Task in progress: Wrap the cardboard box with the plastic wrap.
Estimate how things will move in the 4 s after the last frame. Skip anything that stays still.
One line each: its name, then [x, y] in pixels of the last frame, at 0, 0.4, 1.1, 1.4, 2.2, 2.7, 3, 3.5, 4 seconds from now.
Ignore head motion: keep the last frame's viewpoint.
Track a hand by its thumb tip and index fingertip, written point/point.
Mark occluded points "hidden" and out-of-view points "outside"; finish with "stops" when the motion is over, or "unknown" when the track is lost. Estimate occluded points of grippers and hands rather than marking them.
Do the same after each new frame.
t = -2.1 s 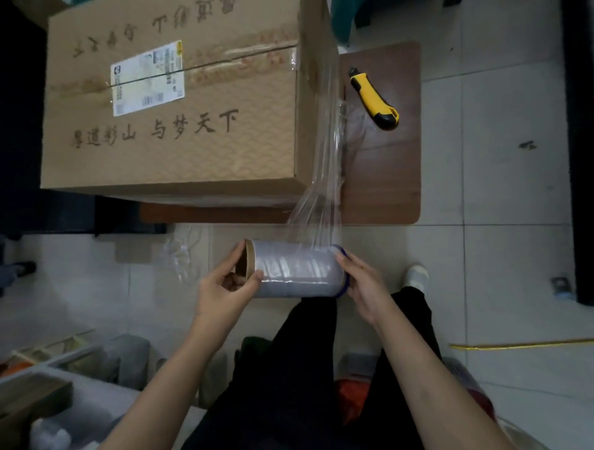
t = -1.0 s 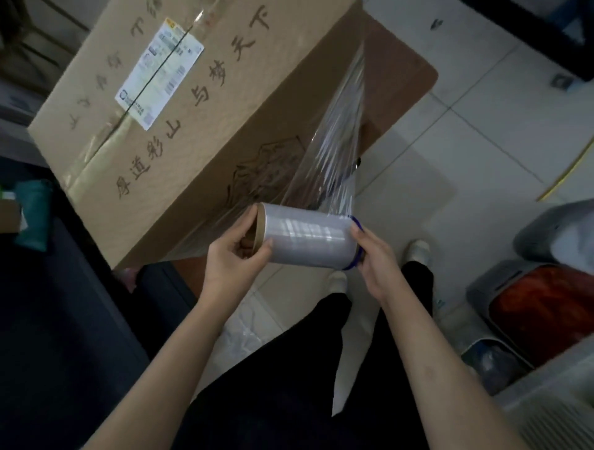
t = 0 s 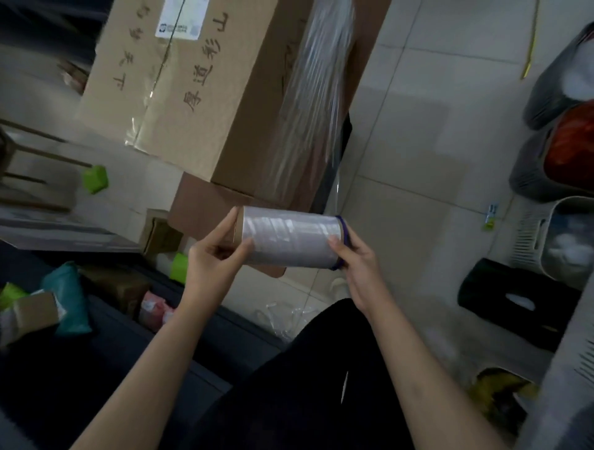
roll of clear plastic wrap: [291, 238] [256, 258] [182, 253] [169, 229] [116, 205] [93, 151] [96, 120] [93, 82] [121, 36]
left hand: [252, 240]/[238, 206] [216, 256]/[204, 223] [144, 240]/[150, 209] [134, 215]/[145, 184] [87, 184]/[96, 164] [65, 124]/[82, 111] [73, 91]/[88, 82] [80, 48]/[99, 46] [118, 4]/[128, 9]
right hand: [326, 238]/[331, 222] [294, 262]/[298, 244] [215, 265]/[230, 252] [201, 248]/[214, 239] [142, 231]/[166, 224] [116, 182]/[134, 180] [114, 154]/[129, 154] [96, 113]/[119, 118] [112, 64]/[145, 78]

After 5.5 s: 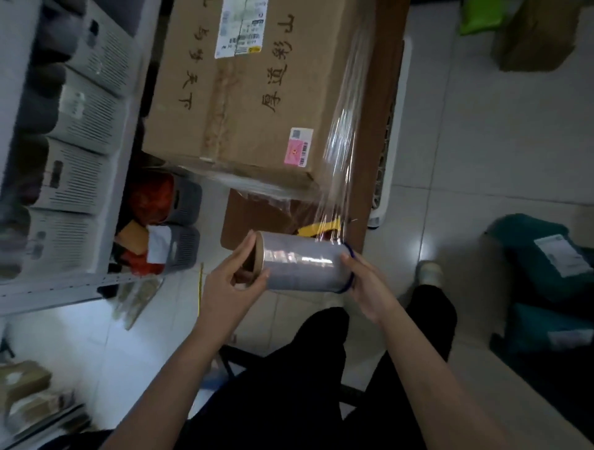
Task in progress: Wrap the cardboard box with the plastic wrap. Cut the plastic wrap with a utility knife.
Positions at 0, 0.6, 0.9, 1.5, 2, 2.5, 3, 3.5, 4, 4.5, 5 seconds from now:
roll of clear plastic wrap: [302, 263] [239, 275] [209, 242] [186, 229] [181, 216] [185, 211] [191, 197] [193, 197] [191, 195] stops
yellow and black utility knife: [320, 227] [320, 227] [320, 227] [320, 227] [320, 227] [320, 227] [320, 227] [325, 228] [341, 229] [251, 269] [217, 222]
left hand: [266, 272]/[255, 232] [201, 281]/[204, 240] [172, 236]/[181, 201] [155, 217]/[165, 187] [152, 213]/[168, 178] [156, 213]/[181, 184] [173, 201]/[193, 167] [178, 201]/[197, 167] [172, 197]/[196, 161] [177, 195]/[196, 158] [179, 186]/[199, 157]
right hand: [341, 255]/[332, 247] [277, 275]/[274, 267] [239, 255]/[244, 245] [210, 246]/[219, 236] [204, 230]/[211, 223] [209, 224]/[214, 217] [220, 224]/[237, 217] [289, 232]/[302, 247] [313, 242]/[333, 243] [227, 260]/[232, 265] [201, 230]/[212, 232]

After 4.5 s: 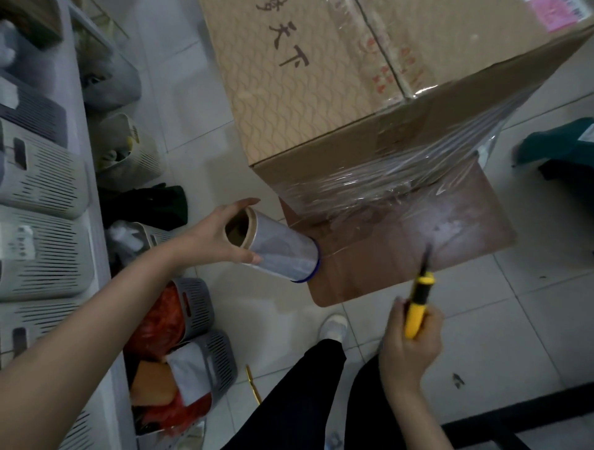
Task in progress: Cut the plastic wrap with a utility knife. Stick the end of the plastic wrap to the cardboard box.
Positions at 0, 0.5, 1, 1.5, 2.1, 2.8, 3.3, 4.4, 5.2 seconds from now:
roll of clear plastic wrap: [277, 245] [272, 246] [270, 245] [268, 245] [268, 246] [268, 246] [267, 246] [262, 248] [263, 250]
yellow and black utility knife: [419, 299] [313, 273] [310, 275] [314, 272] [303, 276] [303, 273] [301, 276] [362, 298] [383, 246]
left hand: [263, 256]/[260, 197] [258, 242]/[260, 197] [256, 240]/[259, 199] [255, 239]/[259, 197] [254, 238]/[258, 198] [254, 237]/[258, 197] [253, 237]/[257, 198] [250, 240]/[253, 200] [252, 242]/[253, 203]
right hand: [402, 298]/[407, 303] [317, 287]/[329, 283] [312, 291]/[324, 282] [314, 285]/[326, 279] [306, 287]/[315, 282] [305, 285]/[315, 278] [303, 286]/[313, 279] [365, 311]/[377, 314] [375, 274]/[402, 253]

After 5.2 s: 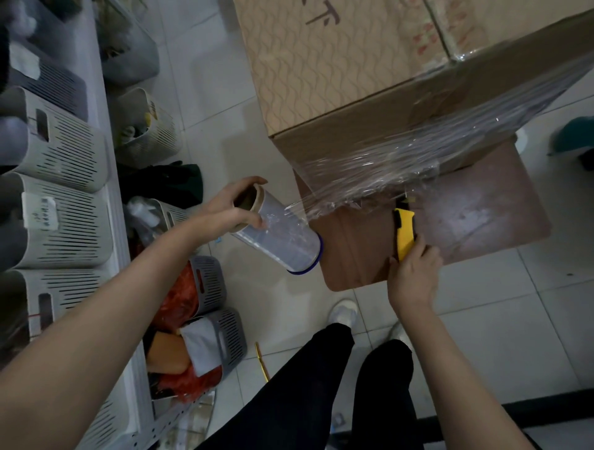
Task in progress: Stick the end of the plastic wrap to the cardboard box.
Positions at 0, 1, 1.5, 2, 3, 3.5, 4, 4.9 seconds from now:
roll of clear plastic wrap: [278, 230] [275, 243] [249, 298] [284, 229] [311, 245] stops
left hand: [267, 222]/[270, 181] [262, 234]/[269, 195] [240, 300]/[250, 254] [283, 241]/[262, 187] [312, 212]/[303, 187] [324, 204]/[321, 192] [310, 202]/[310, 202] [275, 183]/[276, 177]
right hand: [392, 262]/[423, 241] [287, 217]/[288, 219] [285, 206]/[286, 207] [298, 219]/[300, 213] [314, 209]/[317, 203] [319, 208]/[324, 202] [307, 216]/[320, 191] [329, 213]/[331, 211]

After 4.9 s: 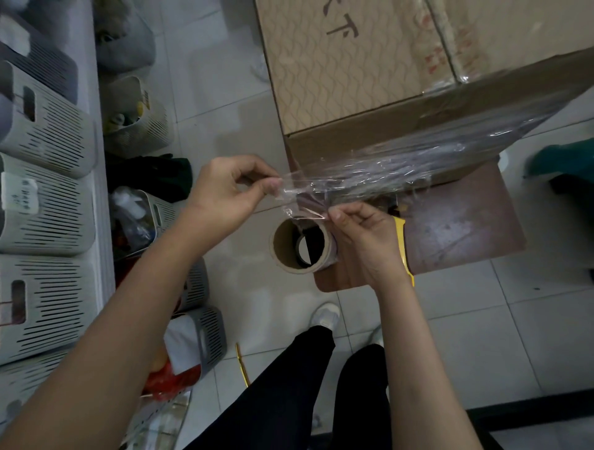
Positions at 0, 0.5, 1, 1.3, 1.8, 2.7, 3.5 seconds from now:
left hand: [280, 181]/[283, 175] [265, 149]/[268, 154] [274, 136]/[278, 129] [281, 138]/[281, 132] [258, 116]/[247, 99] [286, 119]/[317, 120] [264, 179]/[291, 167]
right hand: [329, 213]/[331, 211] [326, 212]/[329, 215] [314, 193]/[316, 199] [310, 188]/[315, 199] [302, 182]/[323, 209] [323, 200]/[334, 200] [393, 176]/[390, 161]

